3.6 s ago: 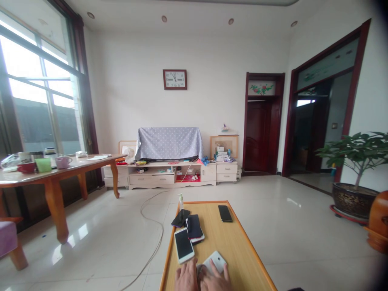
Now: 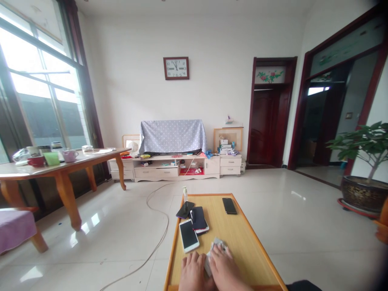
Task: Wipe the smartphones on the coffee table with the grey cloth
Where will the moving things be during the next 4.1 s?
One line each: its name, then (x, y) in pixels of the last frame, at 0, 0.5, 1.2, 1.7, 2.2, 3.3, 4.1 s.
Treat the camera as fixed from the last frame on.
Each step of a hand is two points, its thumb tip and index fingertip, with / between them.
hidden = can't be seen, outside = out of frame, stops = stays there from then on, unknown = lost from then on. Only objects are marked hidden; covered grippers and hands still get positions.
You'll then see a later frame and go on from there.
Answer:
white smartphone: (212, 260) (216, 259) (222, 250) (225, 248) (227, 248) (238, 230) (244, 239)
grey cloth: (218, 245) (225, 243) (234, 241) (234, 239) (237, 241) (244, 221) (244, 220)
left hand: (211, 275)/(208, 261) (209, 271)/(208, 261) (220, 271)/(214, 255) (219, 262)/(218, 257) (218, 254)/(219, 253) (234, 234)/(234, 242) (240, 238)/(240, 245)

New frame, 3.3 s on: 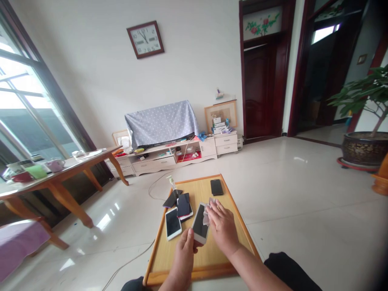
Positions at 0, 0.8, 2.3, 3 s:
white smartphone: (201, 223) (206, 232) (205, 228) (202, 224)
right hand: (210, 222)/(202, 212) (209, 224)/(203, 210) (212, 220)/(210, 228) (207, 223)/(206, 235)

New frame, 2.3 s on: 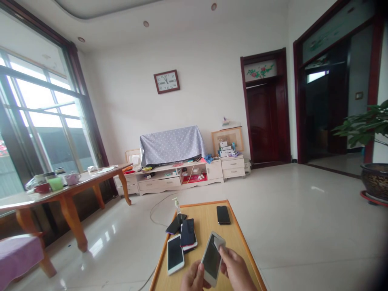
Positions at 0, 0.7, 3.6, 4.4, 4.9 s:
white smartphone: (212, 258) (209, 252) hidden (225, 208) (225, 205)
grey cloth: (218, 242) (213, 248) (241, 234) (232, 239) (233, 237)
right hand: (219, 248)/(217, 258) (214, 251)/(213, 266) (245, 223)/(242, 222) (242, 225)/(238, 238) (241, 223)/(236, 233)

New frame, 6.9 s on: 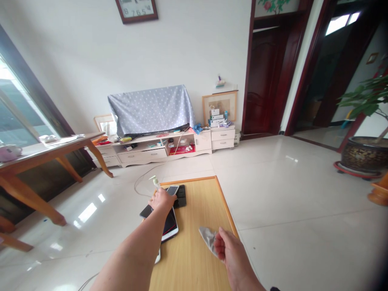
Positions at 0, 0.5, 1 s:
white smartphone: (172, 192) (163, 217) (123, 279)
grey cloth: (209, 239) (208, 244) (201, 253)
left hand: (175, 195)/(164, 192) (163, 223)/(152, 218) outside
right hand: (220, 229)/(216, 239) (219, 235)/(215, 245) (211, 253)/(208, 262)

